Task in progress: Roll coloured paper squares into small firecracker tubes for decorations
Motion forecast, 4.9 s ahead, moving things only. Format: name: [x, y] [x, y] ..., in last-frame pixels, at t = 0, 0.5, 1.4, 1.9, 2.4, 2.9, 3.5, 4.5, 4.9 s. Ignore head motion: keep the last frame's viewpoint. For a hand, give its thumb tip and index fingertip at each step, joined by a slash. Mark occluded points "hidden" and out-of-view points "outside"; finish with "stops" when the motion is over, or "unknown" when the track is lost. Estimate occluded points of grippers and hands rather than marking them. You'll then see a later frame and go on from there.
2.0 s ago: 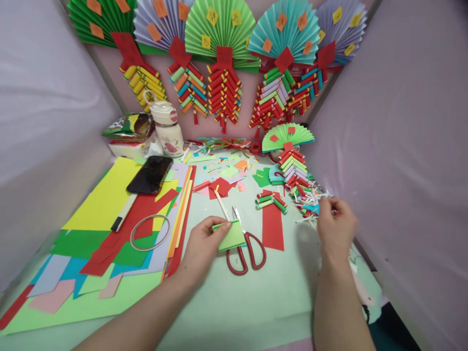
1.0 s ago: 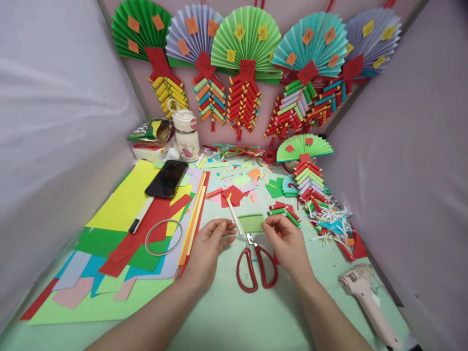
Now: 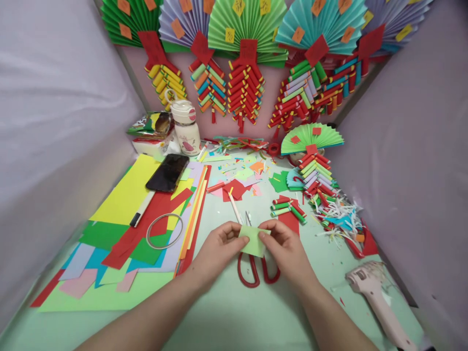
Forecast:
light green paper square: [253, 241] [240, 226] [235, 246] [230, 255] [228, 251] [223, 247] [234, 254] [235, 252] [231, 255]
red-handled scissors: [256, 260] [256, 260] [256, 260] [256, 260] [256, 260] [256, 260] [238, 211] stops
orange pen-like rolling stick: [216, 187] [216, 187] [216, 187] [216, 187] [216, 187] [263, 280] [248, 234] [236, 263] [234, 263]
left hand: [250, 238]/[249, 235] [238, 224]/[230, 217] [223, 256]/[235, 252] [222, 263]/[225, 269] [221, 260]/[222, 264] [221, 253]/[221, 258] [226, 263]/[228, 263] [227, 258]/[231, 264] [225, 256]/[229, 264]
right hand: [258, 233]/[257, 234] [263, 235]/[255, 218] [246, 251]/[235, 238] [235, 202]/[227, 200] [215, 193]/[215, 193] [261, 287]/[257, 291] [246, 241]/[242, 237] [241, 264]/[233, 262] [240, 263]/[231, 257]

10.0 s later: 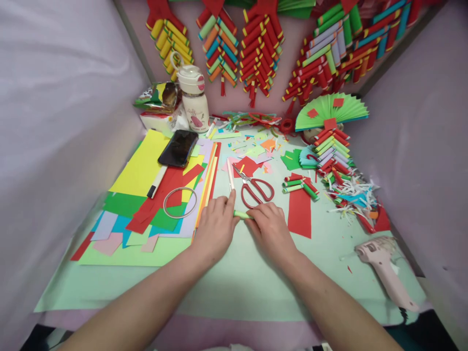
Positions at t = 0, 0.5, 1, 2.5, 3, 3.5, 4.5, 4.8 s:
light green paper square: [241, 214] [247, 223] [243, 232] [255, 201] [246, 196] [248, 202] [252, 217] [252, 216]
orange pen-like rolling stick: hidden [245, 220] [242, 232] [249, 222] stops
left hand: [237, 215]/[236, 193] [248, 217]/[254, 214] [246, 219]/[248, 224] [261, 207]/[263, 203] [253, 201]/[256, 194] [255, 207]/[260, 199] [258, 208]/[264, 202] [257, 206]/[266, 201]
right hand: [249, 218]/[247, 216] [252, 222]/[248, 232] [248, 256]/[253, 202] [263, 214]/[258, 202] [254, 209]/[246, 196] [257, 217]/[249, 199] [250, 233]/[258, 188] [251, 231]/[260, 186]

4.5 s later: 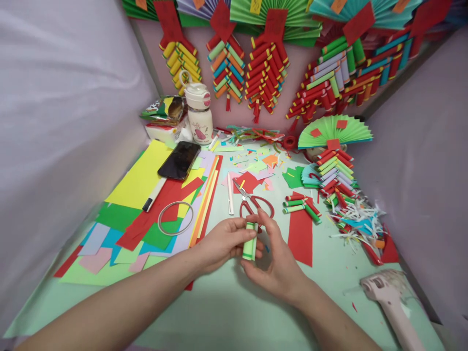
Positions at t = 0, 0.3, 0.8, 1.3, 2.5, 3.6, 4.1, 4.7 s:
light green paper square: [250, 242] [250, 242] [241, 221] [244, 223] [243, 225] [249, 243] [249, 240] [249, 238]
left hand: [257, 232]/[263, 225] [256, 231]/[265, 224] [245, 215]/[243, 212] [251, 222]/[247, 210] [252, 224]/[254, 218] [255, 230]/[262, 234] [256, 239]/[262, 234] [254, 231]/[261, 229]
right hand: [247, 259]/[258, 212] [248, 258]/[260, 210] [256, 241]/[256, 226] [252, 245]/[251, 225] [251, 248]/[252, 218] [247, 258]/[258, 215] stops

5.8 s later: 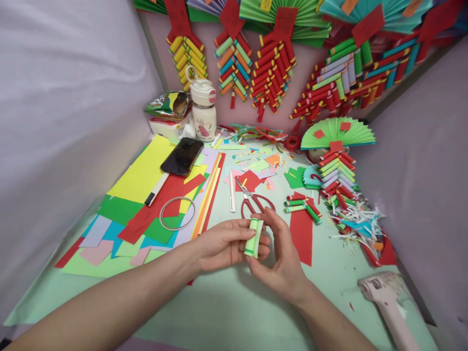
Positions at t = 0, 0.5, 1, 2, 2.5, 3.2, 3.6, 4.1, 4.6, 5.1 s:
light green paper square: [254, 238] [253, 235] [252, 229] [246, 220] [247, 222] [253, 227] [254, 227] [249, 221] stops
left hand: [256, 232]/[267, 226] [257, 230]/[261, 226] [263, 234]/[259, 226] [255, 221]/[253, 216] [253, 222]/[255, 216] [257, 231]/[261, 230] [259, 232]/[261, 227] [253, 222]/[252, 226] stops
right hand: [252, 255]/[266, 210] [252, 255]/[264, 211] [269, 231]/[265, 225] [257, 237]/[254, 234] [256, 236]/[260, 230] [255, 237]/[254, 234] stops

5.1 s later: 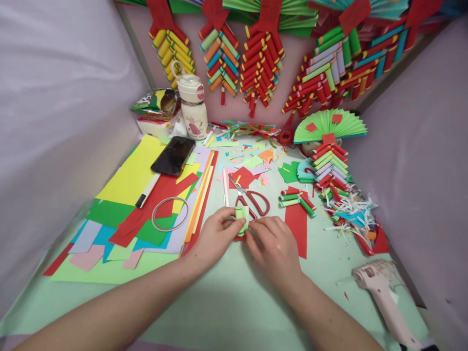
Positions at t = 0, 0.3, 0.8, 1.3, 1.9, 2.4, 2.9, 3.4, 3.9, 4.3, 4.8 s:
light green paper square: [241, 219] [243, 219] [243, 219] [242, 220] [243, 222] [248, 227] [251, 233] [253, 243] [253, 247] [250, 248] [249, 250]
white tape backing strip: hidden hidden [253, 222] [251, 223] [270, 223] [392, 211] hidden hidden hidden hidden hidden
left hand: [248, 221]/[244, 222] [249, 222]/[246, 221] [248, 221]/[245, 221] [247, 221]/[246, 221] [248, 222]/[244, 227] [254, 225]/[252, 228] [255, 232]/[258, 229] [256, 241]/[260, 239] [248, 235]/[264, 234] [249, 238]/[261, 237] [251, 240]/[258, 240]
right hand: [250, 231]/[248, 228] [251, 231]/[248, 230] [254, 230]/[250, 229] [252, 230]/[251, 233] [272, 221]/[269, 225] [401, 223]/[395, 222] [318, 238]/[334, 199] [250, 266]/[263, 205] [249, 275]/[264, 208] [246, 278]/[262, 210] [243, 275]/[261, 211]

